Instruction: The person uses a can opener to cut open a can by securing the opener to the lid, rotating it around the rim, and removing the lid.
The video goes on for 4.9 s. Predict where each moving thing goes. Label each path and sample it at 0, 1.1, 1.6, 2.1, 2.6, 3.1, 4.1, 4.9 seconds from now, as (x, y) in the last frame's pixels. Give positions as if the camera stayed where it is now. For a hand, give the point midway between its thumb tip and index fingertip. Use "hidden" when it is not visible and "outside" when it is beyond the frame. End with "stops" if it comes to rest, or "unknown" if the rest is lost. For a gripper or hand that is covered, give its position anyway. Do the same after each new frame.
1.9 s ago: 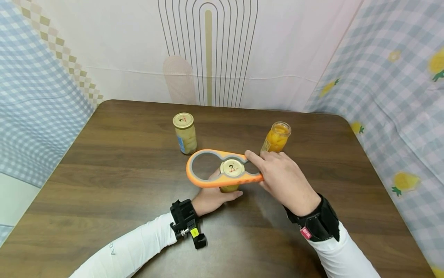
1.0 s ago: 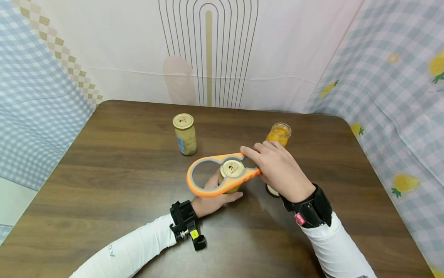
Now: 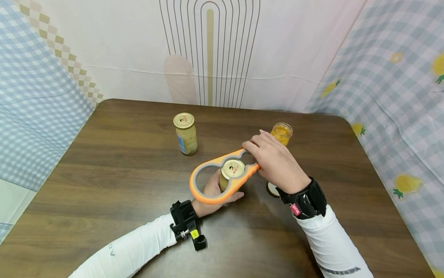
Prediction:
orange and gray jar opener: (225, 173) (228, 176) (230, 176) (230, 176) (229, 177) (226, 174) (218, 157) (221, 135)
gold jar lid with white underside: (233, 168) (233, 168) (234, 168) (234, 168) (234, 168) (233, 166) hidden (230, 142)
right hand: (252, 152) (247, 142) (243, 142) (239, 144) (240, 144) (242, 145) (243, 149) (245, 142)

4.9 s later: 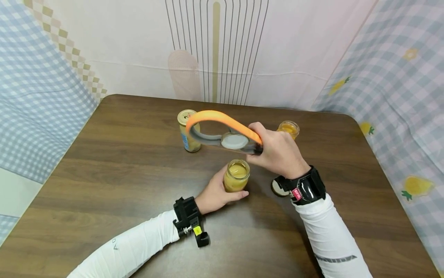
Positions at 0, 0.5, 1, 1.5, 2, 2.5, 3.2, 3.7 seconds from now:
orange and gray jar opener: (225, 134) (235, 122) (239, 118) (240, 120) (238, 121) (240, 124) (233, 130) (233, 131)
glass jar of yellow fruit: (237, 176) (237, 174) (237, 173) (238, 171) (238, 168) (238, 167) (238, 163) (238, 160)
gold jar lid with white underside: (234, 141) (245, 128) (250, 124) (252, 124) (249, 124) (252, 127) (245, 132) (245, 132)
left hand: (248, 178) (249, 177) (249, 176) (249, 174) (249, 172) (249, 170) (248, 165) (248, 161)
right hand: (251, 141) (261, 135) (264, 134) (267, 129) (267, 128) (267, 129) (263, 131) (262, 131)

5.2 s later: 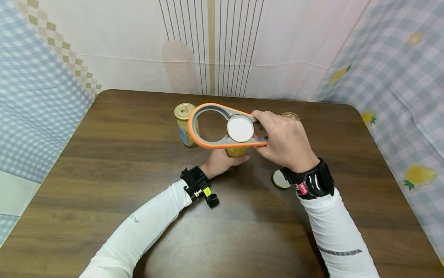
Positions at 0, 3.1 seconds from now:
orange and gray jar opener: (228, 127) (223, 135)
right hand: (258, 126) (253, 134)

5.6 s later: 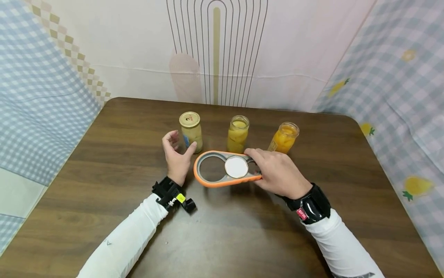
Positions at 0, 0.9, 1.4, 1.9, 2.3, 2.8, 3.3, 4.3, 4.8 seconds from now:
orange and gray jar opener: (227, 168) (222, 171) (223, 168) (226, 169) (225, 172) (225, 176) (225, 178) (226, 173) (223, 170)
gold jar lid with white underside: (236, 167) (229, 169) (231, 168) (234, 169) (232, 171) (231, 174) (230, 176) (230, 182) (230, 182)
left hand: (188, 137) (193, 135) (194, 134) (194, 134) (194, 134) (194, 133) (194, 133) (196, 134) (198, 132)
right hand: (252, 165) (246, 184) (246, 184) (249, 185) (248, 186) (247, 188) (245, 189) (248, 182) (251, 175)

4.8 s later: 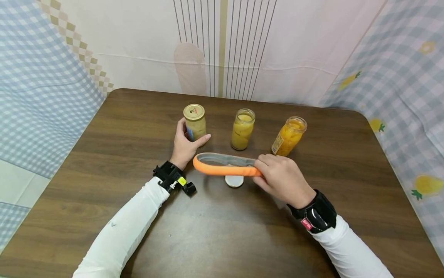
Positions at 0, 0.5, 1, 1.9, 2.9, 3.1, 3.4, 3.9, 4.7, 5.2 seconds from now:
orange and gray jar opener: (227, 165) (224, 170) (226, 168) (230, 168) (230, 173) (228, 177) (226, 183) (222, 186) (215, 178) (208, 162)
gold-lidded jar with blue label: (196, 124) (196, 125) (196, 125) (196, 130) (194, 139) (194, 141) (195, 144) (199, 152) (203, 157) (206, 159)
left hand: (202, 126) (205, 125) (205, 126) (206, 133) (205, 144) (205, 146) (206, 150) (209, 157) (218, 166) (220, 164)
right hand: (256, 171) (248, 164) (245, 172) (254, 174) (256, 176) (254, 179) (251, 181) (248, 183) (242, 178) (237, 165)

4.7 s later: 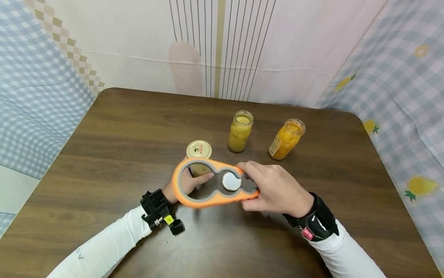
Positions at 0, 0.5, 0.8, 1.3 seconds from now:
orange and gray jar opener: (214, 183) (206, 167) (204, 159) (199, 157)
right hand: (242, 182) (237, 169) (231, 160) (221, 159)

